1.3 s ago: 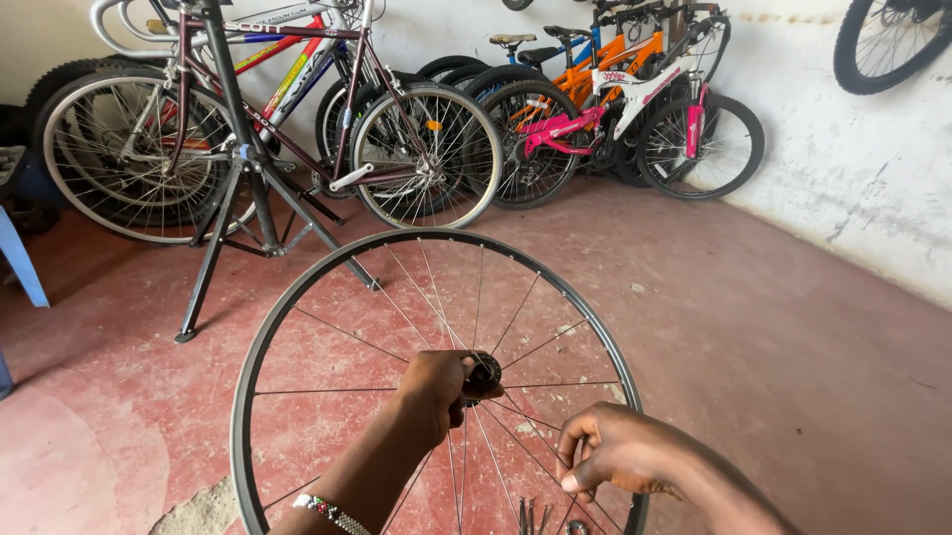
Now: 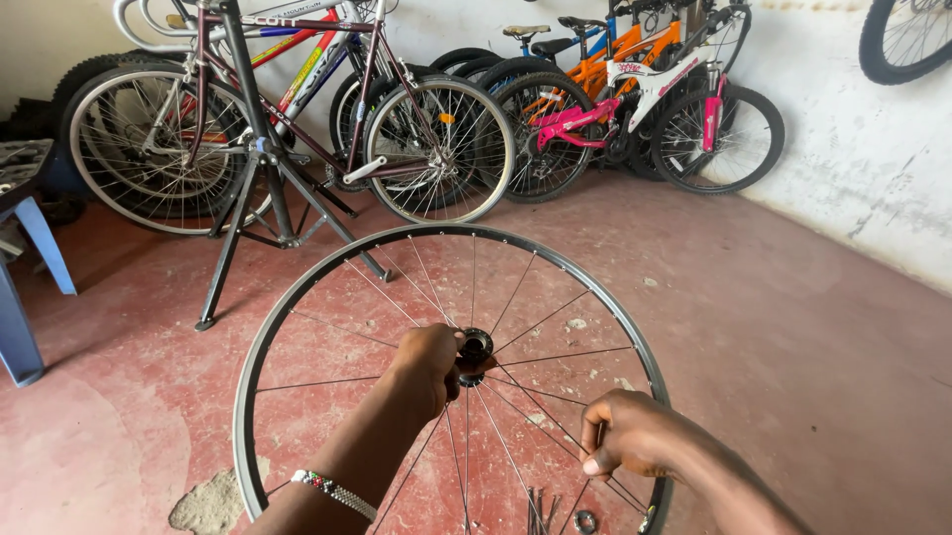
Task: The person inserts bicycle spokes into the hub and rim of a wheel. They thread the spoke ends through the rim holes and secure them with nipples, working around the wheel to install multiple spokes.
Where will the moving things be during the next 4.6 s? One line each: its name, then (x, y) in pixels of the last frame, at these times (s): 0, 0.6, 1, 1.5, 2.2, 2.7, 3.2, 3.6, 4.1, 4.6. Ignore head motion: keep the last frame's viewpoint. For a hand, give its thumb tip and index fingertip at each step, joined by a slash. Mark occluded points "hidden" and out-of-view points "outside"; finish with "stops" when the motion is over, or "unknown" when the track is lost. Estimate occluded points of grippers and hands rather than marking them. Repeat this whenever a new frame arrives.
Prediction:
bicycle wheel with dark rim and black hub: (470, 357) (466, 353) (471, 356) (505, 379) (534, 395) (517, 387) (518, 383) (521, 385) (531, 394) (541, 408)
thin metal spoke: (573, 441) (569, 440) (570, 435) (602, 380) (607, 366) (634, 412) (643, 423) (637, 423) hidden hidden
left hand: (451, 337)/(471, 346) (447, 336)/(470, 342) (457, 329)/(476, 346) (491, 369)/(515, 363) (518, 379)/(540, 380) (517, 390)/(524, 373) (516, 382)/(521, 366) (514, 392)/(529, 376) (525, 401)/(547, 395) (531, 414)/(559, 417)
right hand: (588, 467)/(594, 458) (590, 472)/(594, 461) (579, 457)/(588, 448) (613, 373)/(611, 389) (635, 318)/(617, 338) (571, 376)/(598, 401) (577, 383)/(605, 408) (573, 385)/(603, 410) (545, 396)/(575, 422) (566, 350)/(558, 423)

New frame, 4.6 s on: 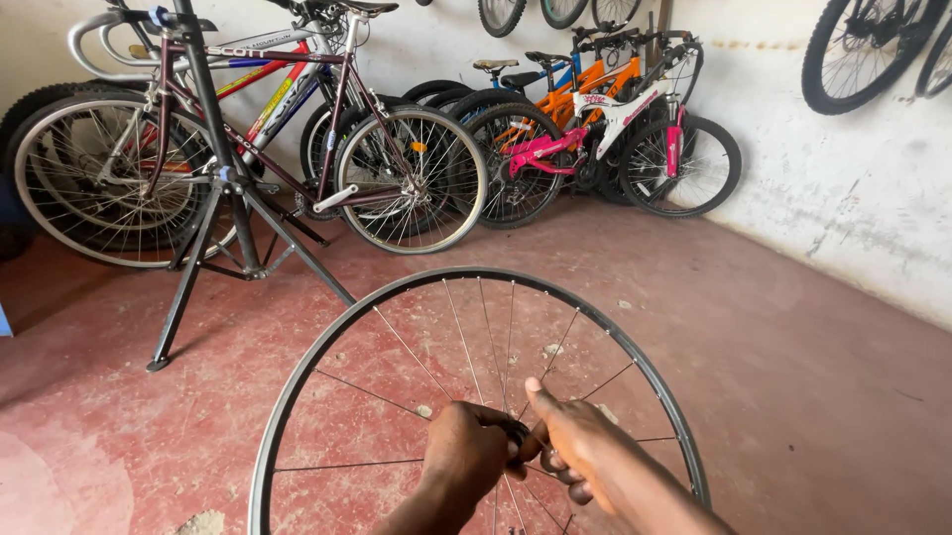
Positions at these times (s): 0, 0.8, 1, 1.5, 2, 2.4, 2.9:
bicycle wheel with dark rim and black hub: (510, 443) (506, 452) (508, 456) (506, 453) (513, 452) (528, 460) (533, 470)
thin metal spoke: hidden (553, 422) (549, 435) (543, 439) (549, 427) (553, 419) (557, 411)
left hand: (500, 450)/(528, 452) (504, 444)/(511, 448) (503, 440)/(510, 451) (511, 447)/(510, 447) (509, 445)/(517, 433) (521, 455)/(533, 447) (525, 465)/(531, 452)
right hand: (535, 381)/(528, 458) (540, 360)/(552, 413) (535, 362)/(542, 409) (509, 386)/(526, 395) (536, 424)/(540, 444) (540, 410)/(537, 423) (569, 371)/(557, 394)

